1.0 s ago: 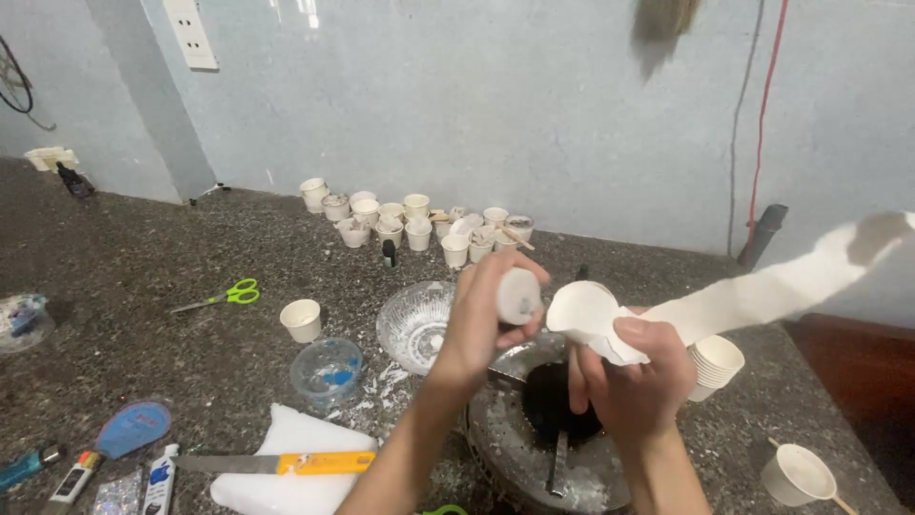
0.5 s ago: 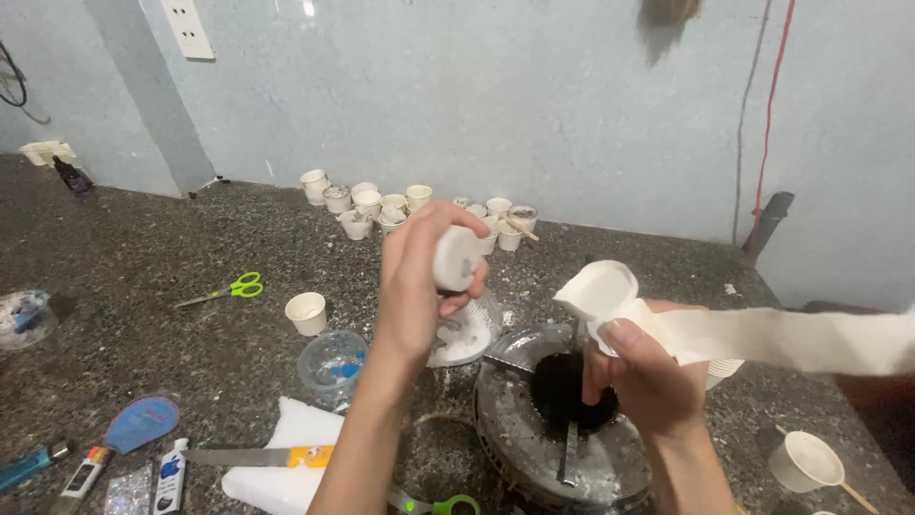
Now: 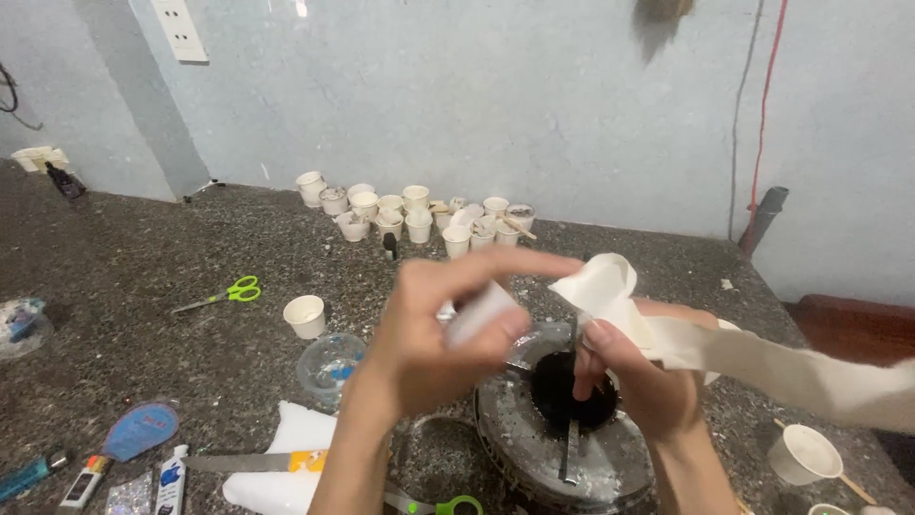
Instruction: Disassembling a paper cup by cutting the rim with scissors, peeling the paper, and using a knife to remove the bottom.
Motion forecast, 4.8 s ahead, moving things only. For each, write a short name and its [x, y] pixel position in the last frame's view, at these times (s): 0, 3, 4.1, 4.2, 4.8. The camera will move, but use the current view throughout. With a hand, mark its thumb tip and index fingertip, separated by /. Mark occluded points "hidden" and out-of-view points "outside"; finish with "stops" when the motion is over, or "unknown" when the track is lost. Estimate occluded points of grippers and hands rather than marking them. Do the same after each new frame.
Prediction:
white wax candle: [482, 315] [421, 486] outside outside outside
left hand: [512, 322]/[566, 273] [468, 504]/[427, 449] outside/[464, 475] outside/[464, 476] outside/[490, 480]
right hand: [585, 324]/[588, 372] outside outside outside outside

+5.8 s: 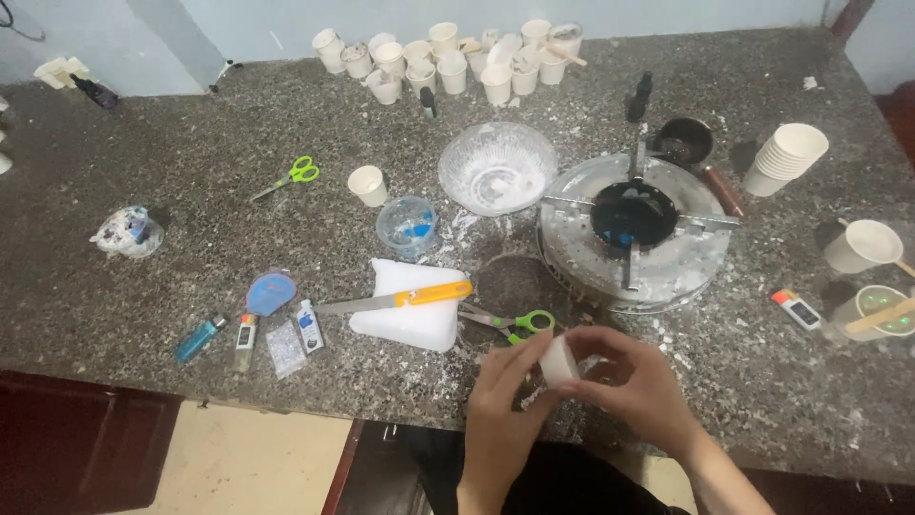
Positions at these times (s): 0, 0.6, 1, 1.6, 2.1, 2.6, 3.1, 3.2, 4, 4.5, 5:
white wax candle: [558, 363] [472, 385] [346, 438] [348, 431] [448, 202] [493, 206] [451, 234] [444, 248] [534, 320] [688, 107] [628, 87]
knife with yellow-orange handle: [393, 299] [393, 299] [386, 299] [511, 142] [691, 126] [636, 308] [635, 238] [630, 224] outside outside [760, 34]
round metal gas stove: [632, 232] [632, 232] [632, 232] [632, 232] [632, 232] [632, 232] [630, 183] [625, 174] stops
clear glass bowl: [497, 169] [497, 169] [497, 169] [497, 169] [497, 169] [514, 166] [499, 189] [495, 194] [686, 250] stops
small black saucepan with wooden handle: [683, 143] [683, 143] [683, 143] [683, 143] [683, 143] [683, 143] [716, 128] [717, 123] [828, 116] [828, 116] hidden
left hand: [564, 385]/[549, 335] [482, 406]/[462, 363] [339, 449]/[330, 416] [332, 433]/[344, 403] [463, 209]/[458, 191] [505, 225]/[504, 201] [439, 237]/[465, 220] [432, 252]/[457, 236] [583, 321]/[569, 296] [771, 114]/[702, 77] [624, 24]/[674, 64]
right hand: [559, 387]/[557, 341] [527, 342]/[519, 338] [404, 301]/[403, 287] [538, 183]/[531, 151] [693, 176]/[692, 158] [648, 312]/[650, 293] [630, 235]/[655, 241] [622, 232]/[650, 232] outside outside/[902, 91] [746, 85]/[723, 90]

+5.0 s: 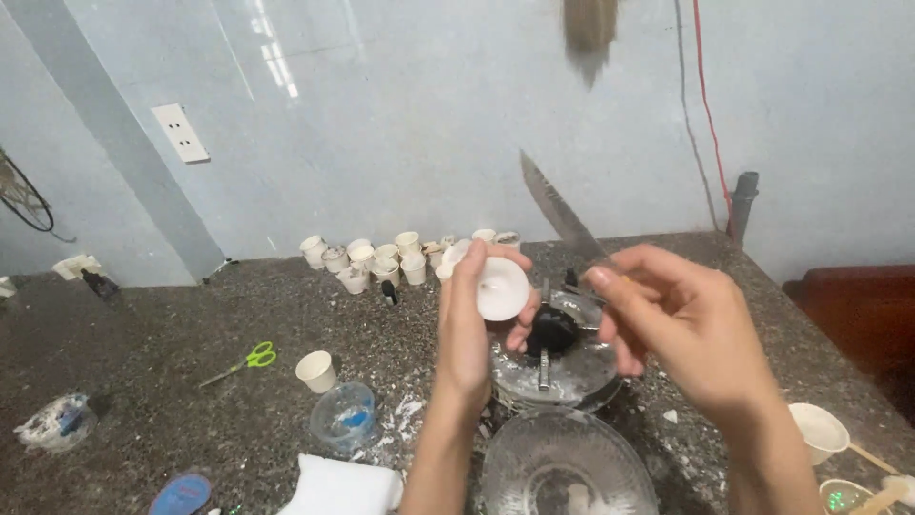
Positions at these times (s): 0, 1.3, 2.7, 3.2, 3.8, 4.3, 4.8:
white wax candle: [499, 289] [512, 261] [512, 268] [487, 267] [491, 258] [504, 262] [512, 268]
knife with yellow-orange handle: [589, 252] [534, 298] [536, 295] [553, 280] [534, 291] [520, 300] [529, 290]
left hand: [484, 245]/[535, 271] [492, 261]/[525, 236] [469, 255]/[534, 231] [448, 247]/[500, 226] [453, 245]/[488, 223] [454, 248]/[522, 232] [471, 262]/[524, 232]
right hand: [597, 288]/[585, 290] [531, 314]/[534, 239] [539, 320]/[529, 244] [555, 305]/[552, 219] [539, 314]/[533, 230] [524, 322]/[518, 231] [534, 317]/[525, 246]

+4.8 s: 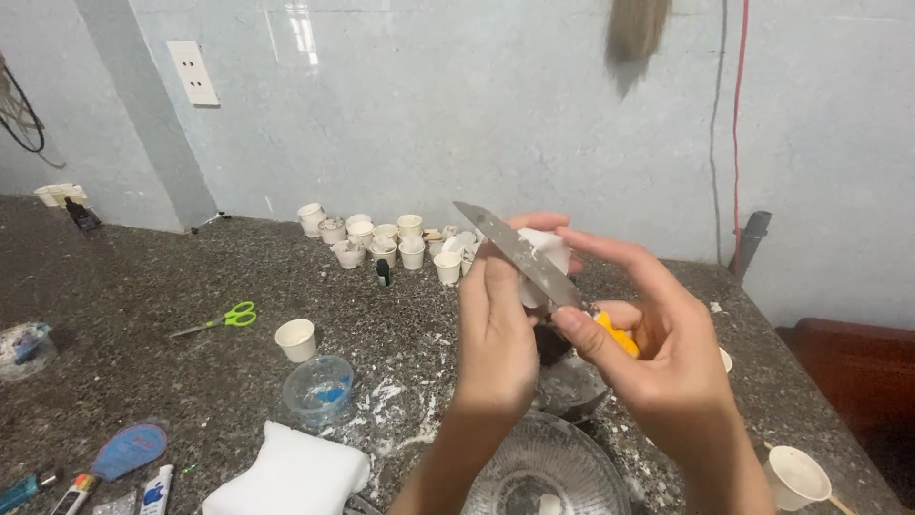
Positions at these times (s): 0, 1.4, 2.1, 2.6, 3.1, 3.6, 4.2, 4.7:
white wax candle: [542, 263] [532, 256] [529, 264] [545, 264] [551, 281] [516, 269] [497, 247] [470, 241]
knife with yellow-orange handle: [558, 289] [545, 300] [540, 305] [552, 291] [596, 261] [574, 274] [565, 283] [557, 292]
left hand: [499, 249]/[560, 226] [496, 241]/[550, 223] [493, 269]/[539, 225] [501, 269]/[547, 230] [512, 237]/[575, 235] [497, 229]/[550, 248] [459, 207]/[538, 216] [430, 210]/[495, 214]
right hand: [559, 319]/[559, 242] [550, 326]/[551, 237] [544, 334]/[546, 241] [557, 319]/[555, 247] [603, 293]/[580, 240] [550, 270]/[536, 253] [574, 275]/[549, 244] [555, 314]/[567, 239]

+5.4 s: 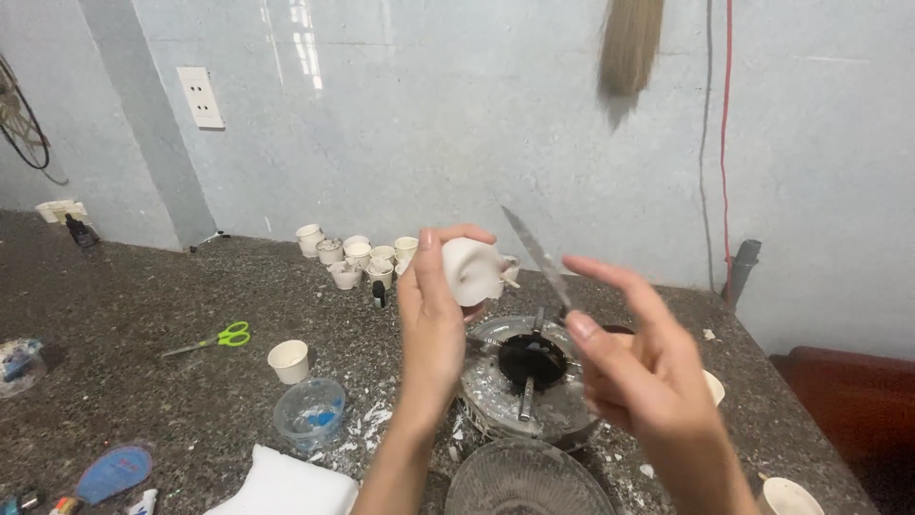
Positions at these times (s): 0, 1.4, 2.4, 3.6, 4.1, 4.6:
white wax candle: [472, 272] [487, 275] [487, 276] [500, 286] [511, 289] [494, 287]
knife with yellow-orange handle: [562, 293] [549, 305] [541, 299] [548, 309] [551, 299] [539, 296]
left hand: [429, 236]/[490, 241] [451, 240]/[514, 241] [449, 239]/[502, 251] [481, 247]/[529, 258] [506, 258]/[545, 277] [507, 260]/[533, 272]
right hand: [570, 325]/[557, 265] [563, 314]/[532, 276] [560, 314]/[527, 284] [561, 335]/[538, 310] [557, 323]/[526, 304] [544, 326]/[514, 307]

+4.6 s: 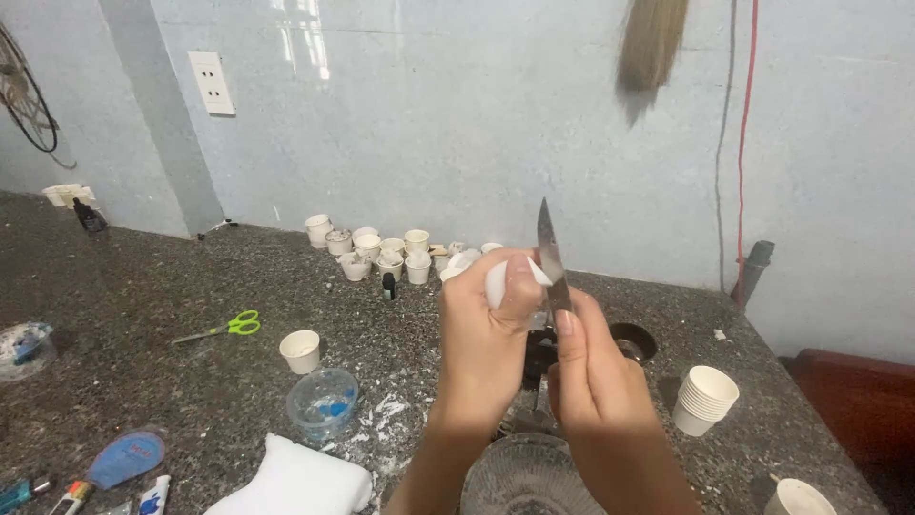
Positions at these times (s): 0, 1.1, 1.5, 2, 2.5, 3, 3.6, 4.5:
white wax candle: [513, 283] [517, 284] [501, 280] [507, 284] [530, 289] [532, 286] [537, 288] [492, 286]
knife with yellow-orange handle: [558, 293] [556, 303] [544, 307] [541, 304] [565, 292] [579, 293] [575, 290] [511, 351]
left hand: [528, 257]/[552, 269] [509, 244]/[556, 260] [511, 252]/[541, 248] [519, 256]/[520, 234] [519, 249]/[546, 231] [506, 248]/[560, 250] [518, 260]/[544, 222] [409, 240]/[500, 263]
right hand: [563, 323]/[531, 304] [565, 328]/[532, 325] [552, 335]/[523, 356] [546, 331]/[530, 359] [578, 317]/[533, 326] [587, 317]/[562, 268] [588, 320]/[557, 269] [508, 372]/[528, 261]

